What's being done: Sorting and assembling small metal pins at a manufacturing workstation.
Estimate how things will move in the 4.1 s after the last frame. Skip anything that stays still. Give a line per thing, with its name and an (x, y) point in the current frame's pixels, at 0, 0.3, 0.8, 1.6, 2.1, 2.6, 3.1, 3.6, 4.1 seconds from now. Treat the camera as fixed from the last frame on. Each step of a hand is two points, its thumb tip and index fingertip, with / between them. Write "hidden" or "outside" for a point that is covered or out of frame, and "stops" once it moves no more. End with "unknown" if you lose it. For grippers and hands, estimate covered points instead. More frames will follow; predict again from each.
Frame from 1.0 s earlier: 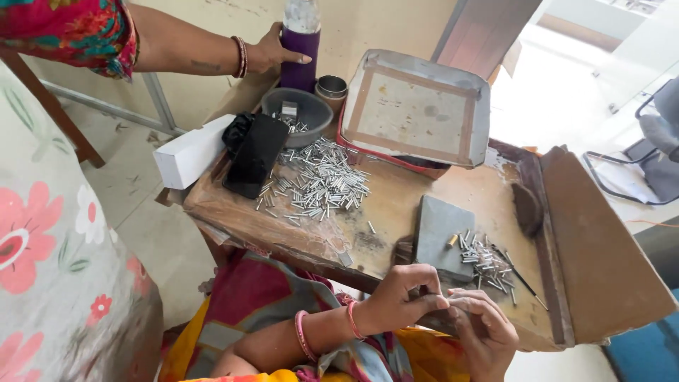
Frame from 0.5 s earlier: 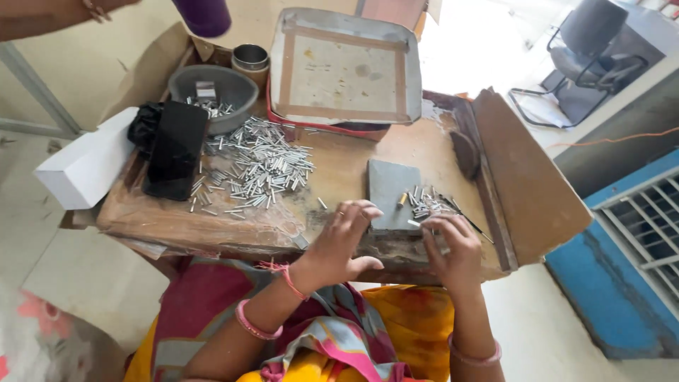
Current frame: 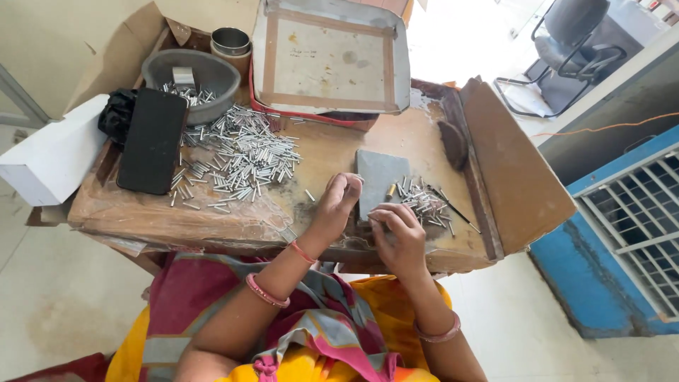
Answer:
small silver metal pin: hidden hidden hidden (367, 229) (338, 210) (374, 232) (406, 242) hidden hidden
small brass sleeve: (392, 190) (392, 190) (392, 190) (392, 190) (392, 190) (392, 190) (387, 203) (383, 216) hidden
left hand: (356, 184)/(359, 183) (337, 186)/(347, 188) (342, 218)/(343, 206) (361, 231)/(361, 227) (332, 210)/(332, 210) (367, 234)/(369, 237) (381, 197)/(393, 184) (375, 225)/(370, 215) (371, 224)/(371, 213)
right hand: (374, 219)/(375, 215) (348, 215)/(348, 205) (351, 216)/(352, 208) (370, 247)/(374, 231) (368, 233)/(371, 222) (378, 243)/(379, 233) (410, 240)/(405, 235) (391, 215)/(390, 213) (380, 224)/(379, 201)

